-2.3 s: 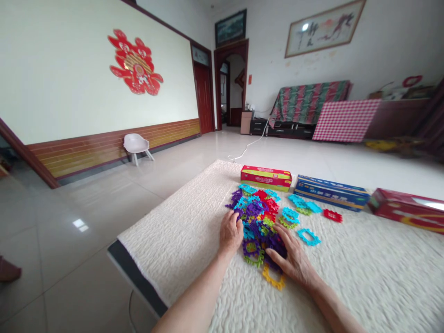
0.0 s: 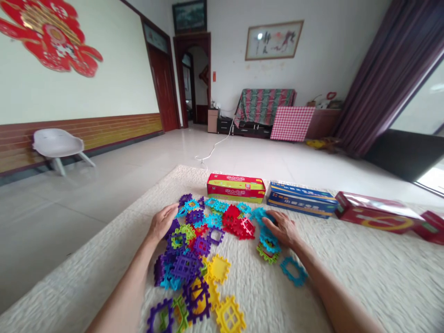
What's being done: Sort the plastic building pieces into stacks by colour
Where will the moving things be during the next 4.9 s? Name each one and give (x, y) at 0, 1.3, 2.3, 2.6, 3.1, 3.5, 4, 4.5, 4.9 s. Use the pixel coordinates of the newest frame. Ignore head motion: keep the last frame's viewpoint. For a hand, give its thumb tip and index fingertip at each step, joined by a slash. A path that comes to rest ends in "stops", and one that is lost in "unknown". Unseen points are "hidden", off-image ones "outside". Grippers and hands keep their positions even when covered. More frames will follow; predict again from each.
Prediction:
pile of colourful plastic building pieces: (198, 242) (180, 258) (173, 260) (173, 251) (162, 244) (171, 250) (171, 250) (173, 252) (179, 252)
light blue square frame piece: (293, 270) (293, 270) (276, 257) hidden hidden hidden hidden hidden hidden
red square plastic piece: (310, 231) (310, 231) (260, 247) (241, 244) (210, 235) (192, 247) (192, 247) hidden hidden
left hand: (179, 208)/(181, 204) (192, 210)/(196, 208) outside (231, 319)/(224, 299) (195, 261)/(199, 262) (140, 227)/(145, 219) (143, 224)/(146, 218) (138, 229)/(143, 221) (147, 239)/(154, 229)
right hand: (264, 218)/(264, 212) (198, 216)/(196, 205) (263, 255)/(262, 238) (239, 250)/(239, 234) (211, 233)/(211, 225) (223, 244)/(221, 229) (212, 236)/(211, 229) (148, 247)/(150, 225) (159, 252)/(159, 234)

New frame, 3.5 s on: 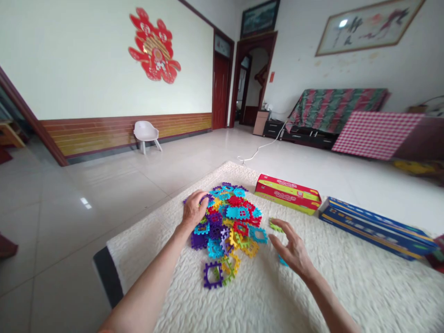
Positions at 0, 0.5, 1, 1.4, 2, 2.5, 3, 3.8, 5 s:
pile of colourful plastic building pieces: (224, 225) (224, 225) (224, 227) (228, 229) (254, 254) (312, 283) (380, 326) (365, 276) (365, 276)
left hand: (208, 200)/(210, 196) (205, 200)/(206, 197) (202, 202)/(204, 198) (207, 211)/(210, 206) (242, 231)/(244, 224) (299, 254)/(297, 243) (368, 289)/(363, 274) (227, 200)/(229, 195) (226, 197)/(228, 197)
right hand: (271, 235)/(270, 223) (259, 226)/(258, 221) (211, 216)/(212, 201) (216, 223)/(215, 210) (253, 246)/(251, 231) (318, 275)/(311, 255) (392, 312)/(378, 288) (262, 222)/(256, 213) (248, 210)/(249, 210)

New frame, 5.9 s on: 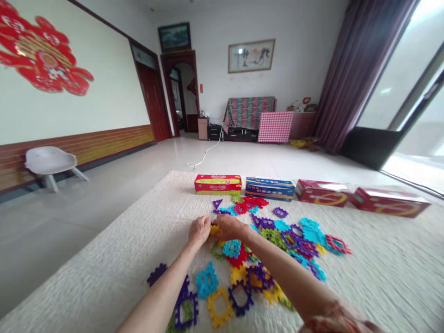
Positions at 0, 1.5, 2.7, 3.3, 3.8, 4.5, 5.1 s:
pile of colourful plastic building pieces: (267, 246) (271, 254) (282, 249) stops
yellow square frame piece: (220, 306) (220, 306) (220, 306) (220, 306) (220, 306) (220, 306) (223, 325)
left hand: (207, 218)/(210, 224) (239, 212)/(240, 208) (170, 289)/(170, 253) (192, 287)/(198, 266) (225, 246)/(229, 237) (237, 280)/(233, 237) (250, 325)/(240, 259)
right hand: (218, 234)/(216, 229) (258, 217)/(253, 215) outside/(177, 281) (203, 295)/(192, 269) (233, 254)/(230, 238) (261, 284)/(248, 242) (267, 307)/(251, 252)

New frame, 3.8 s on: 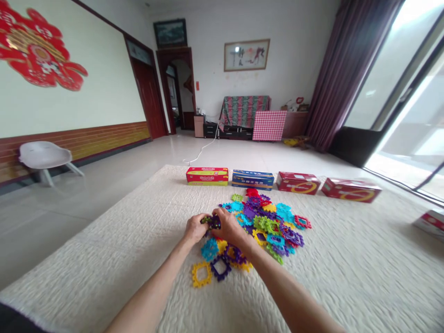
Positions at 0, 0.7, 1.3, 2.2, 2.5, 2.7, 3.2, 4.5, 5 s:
pile of colourful plastic building pieces: (260, 227) (260, 227) (255, 227) (258, 220) (260, 218) (255, 218) (254, 221) (261, 219) (265, 225)
yellow square frame piece: (201, 274) (201, 274) (204, 283) stops
left hand: (209, 224)/(213, 218) (215, 246)/(216, 215) (224, 279)/(221, 234) (231, 249)/(233, 240) (237, 232)/(234, 235) (251, 215)/(247, 215) (226, 215)/(222, 201) (219, 224)/(221, 211) (238, 206)/(241, 194)
right hand: (215, 229)/(213, 217) (236, 250)/(228, 219) (240, 267)/(230, 228) unknown

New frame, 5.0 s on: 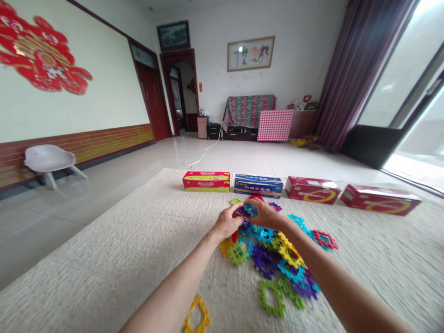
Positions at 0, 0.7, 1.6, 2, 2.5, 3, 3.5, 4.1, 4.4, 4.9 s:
pile of colourful plastic building pieces: (274, 245) (282, 244) (282, 244) (270, 242) (273, 242) (271, 236) (268, 234) (270, 236) (268, 234) (266, 236)
yellow square frame piece: (196, 316) (200, 309) (231, 220) (247, 239) hidden hidden hidden hidden hidden hidden
left hand: (240, 219)/(244, 204) outside/(208, 268) (234, 230)/(233, 215) (239, 234)/(240, 220) (278, 313)/(264, 250) (269, 278)/(267, 249) (266, 270)/(266, 247) (265, 268)/(265, 247) stops
right hand: (251, 218)/(242, 206) (229, 264)/(210, 238) (238, 219)/(227, 208) (285, 225)/(280, 211) (306, 257)/(312, 245) (304, 253)/(311, 242) (300, 253)/(306, 240) (302, 253)/(305, 240) (295, 255)/(298, 241) (315, 252)/(315, 240)

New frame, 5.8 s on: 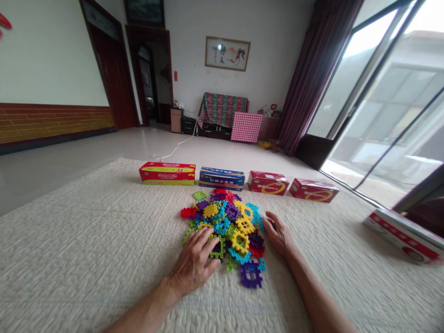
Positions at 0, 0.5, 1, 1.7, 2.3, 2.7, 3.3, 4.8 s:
left hand: (215, 258)/(220, 241) (214, 258)/(220, 241) (217, 261)/(221, 242) (195, 211)/(194, 206) (201, 213)/(198, 206) (202, 214)/(198, 206) (203, 214)/(200, 207) (206, 218)/(212, 204)
right hand: (264, 219)/(264, 213) (262, 218)/(261, 212) (265, 220)/(263, 213) (260, 232)/(259, 219) (249, 220)/(251, 206) (259, 212)/(258, 206) (258, 215)/(254, 207) (255, 216)/(250, 213)

